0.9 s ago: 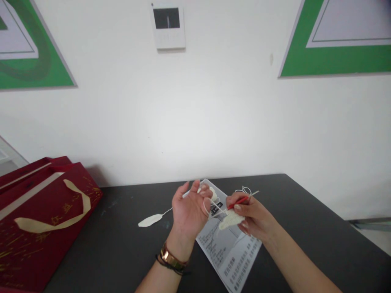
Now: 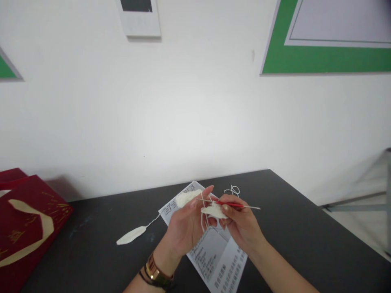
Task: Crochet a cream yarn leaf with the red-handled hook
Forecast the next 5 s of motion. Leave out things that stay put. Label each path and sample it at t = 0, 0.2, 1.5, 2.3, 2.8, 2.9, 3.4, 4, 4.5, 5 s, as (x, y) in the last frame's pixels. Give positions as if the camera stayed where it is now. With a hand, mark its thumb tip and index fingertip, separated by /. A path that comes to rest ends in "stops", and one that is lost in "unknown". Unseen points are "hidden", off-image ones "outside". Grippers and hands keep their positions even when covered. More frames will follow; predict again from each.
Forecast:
red-handled crochet hook: (232, 205) (232, 208) (230, 212) (227, 202) (236, 201) (239, 201) (246, 206) (242, 201) stops
left hand: (201, 200)/(213, 189) (216, 209)/(209, 186) (213, 209)/(202, 185) (213, 212)/(204, 187) (210, 208)/(209, 204) (209, 208)/(207, 204) (207, 206)/(205, 203) (210, 208)/(207, 206) stops
right hand: (223, 206)/(223, 201) (220, 207)/(220, 202) (217, 211)/(216, 206) (224, 198)/(222, 198) (234, 198)/(231, 200) (236, 199)/(233, 200) (242, 204)/(240, 203) (240, 197)/(237, 200) stops

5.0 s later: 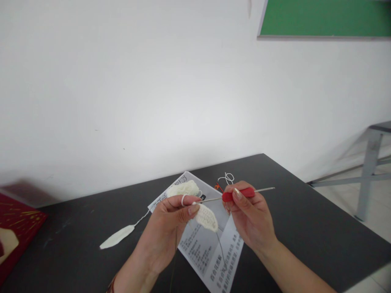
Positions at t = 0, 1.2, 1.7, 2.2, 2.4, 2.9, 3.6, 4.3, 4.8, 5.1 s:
red-handled crochet hook: (238, 195) (239, 196) (240, 195) (242, 199) (242, 198) (244, 198) (243, 200) (243, 201) (239, 200) (236, 196)
cream crochet leaf with wire: (206, 217) (205, 219) (202, 217) (199, 219) (200, 218) (197, 216) (201, 218) (205, 216) (209, 216) (211, 216)
left hand: (200, 206)/(197, 201) (200, 207)/(197, 202) (196, 204)/(198, 200) (197, 203)/(198, 200) (196, 204)/(198, 200) (194, 202)/(196, 199) (197, 202)/(199, 198) (198, 202)/(199, 198) (201, 205)/(202, 198) (203, 209)/(201, 191)

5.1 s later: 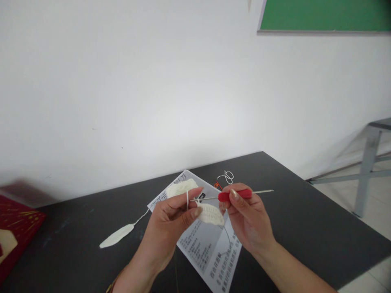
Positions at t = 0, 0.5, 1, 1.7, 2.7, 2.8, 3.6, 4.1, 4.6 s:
red-handled crochet hook: (235, 195) (235, 195) (238, 199) (226, 195) (220, 194) (222, 194) (228, 203) (230, 204) (229, 208)
left hand: (201, 208)/(199, 190) (201, 210)/(198, 190) (199, 209)/(199, 195) (197, 208)/(189, 175) (199, 208)/(191, 175) (200, 209)/(191, 175) (201, 209)/(191, 178) (200, 210)/(189, 179) (199, 213)/(189, 181)
right hand: (232, 191)/(228, 192) (229, 191)/(226, 192) (229, 196)/(230, 195) (222, 190)/(221, 194) (218, 189)/(216, 193) (219, 190)/(216, 194) (212, 208)/(217, 201) (213, 211)/(220, 202) (213, 214)/(219, 206)

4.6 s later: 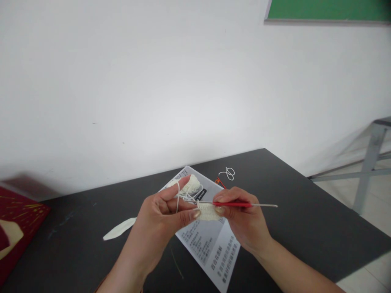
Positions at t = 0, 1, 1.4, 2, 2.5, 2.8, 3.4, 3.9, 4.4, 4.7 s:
red-handled crochet hook: (233, 204) (233, 206) (234, 206) (233, 205) (233, 206) (234, 207) (232, 209) (234, 208) (234, 206) (231, 196)
right hand: (216, 210)/(222, 202) (216, 212)/(223, 204) (217, 211)/(223, 204) (218, 211)/(224, 202) (217, 210)/(223, 203) (217, 212)/(223, 204) (216, 214)/(222, 206) (217, 214)/(224, 206) (218, 211)/(224, 203) (225, 194)/(221, 194)

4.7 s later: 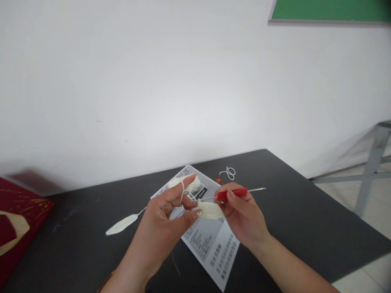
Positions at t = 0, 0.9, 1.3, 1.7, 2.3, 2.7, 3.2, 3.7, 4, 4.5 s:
red-handled crochet hook: (232, 195) (233, 200) (229, 194) (238, 196) (251, 221) (221, 235) (231, 220) (229, 227) (234, 228) (247, 202)
cream crochet leaf with wire: (209, 211) (207, 207) (216, 234) (217, 242) (210, 227) (200, 198) (204, 192) (201, 194) (200, 196) (202, 215)
left hand: (203, 207)/(196, 176) (205, 204)/(197, 178) (214, 231)/(207, 191) (215, 235)/(212, 197) (211, 221)/(202, 190) (196, 199)/(186, 176) (199, 196)/(186, 174) (193, 199)/(193, 192) (193, 197)/(192, 181) (200, 213)/(196, 180)
right hand: (226, 192)/(222, 193) (220, 203)/(221, 199) (228, 190)/(224, 198) (237, 193)/(231, 203) (232, 224)/(223, 224) (216, 232)/(204, 223) (219, 217)/(211, 214) (218, 222)/(209, 215) (224, 223)/(216, 217) (237, 203)/(232, 205)

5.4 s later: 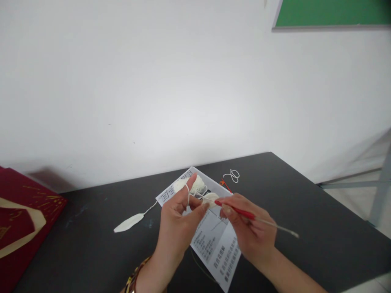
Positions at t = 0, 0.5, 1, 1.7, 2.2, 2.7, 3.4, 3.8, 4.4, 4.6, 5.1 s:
red-handled crochet hook: (236, 210) (242, 207) (249, 207) (230, 194) (232, 195) (232, 196) (228, 197) (228, 196) (231, 195) (234, 195) (241, 199)
cream crochet leaf with wire: (210, 199) (211, 214) (207, 233) (208, 212) (209, 209) (209, 215) (208, 219) (210, 225) (213, 242) (213, 243) (211, 254)
left hand: (210, 201)/(193, 174) (206, 215)/(203, 181) (198, 229)/(207, 191) (205, 216)/(207, 198) (207, 210)/(209, 190) (206, 210)/(202, 181) (209, 215)/(201, 176) (208, 219)/(198, 175) (208, 232)/(204, 181) (209, 235)/(205, 182) (210, 243)/(212, 187)
right hand: (225, 207)/(219, 200) (234, 211)/(227, 206) (245, 211)/(238, 208) (226, 187)/(220, 193) (228, 189)/(222, 193) (230, 189)/(222, 194) (226, 191)/(220, 193) (227, 190)/(220, 193) (231, 192)/(229, 196) (234, 194)/(232, 198) (241, 200)/(237, 201)

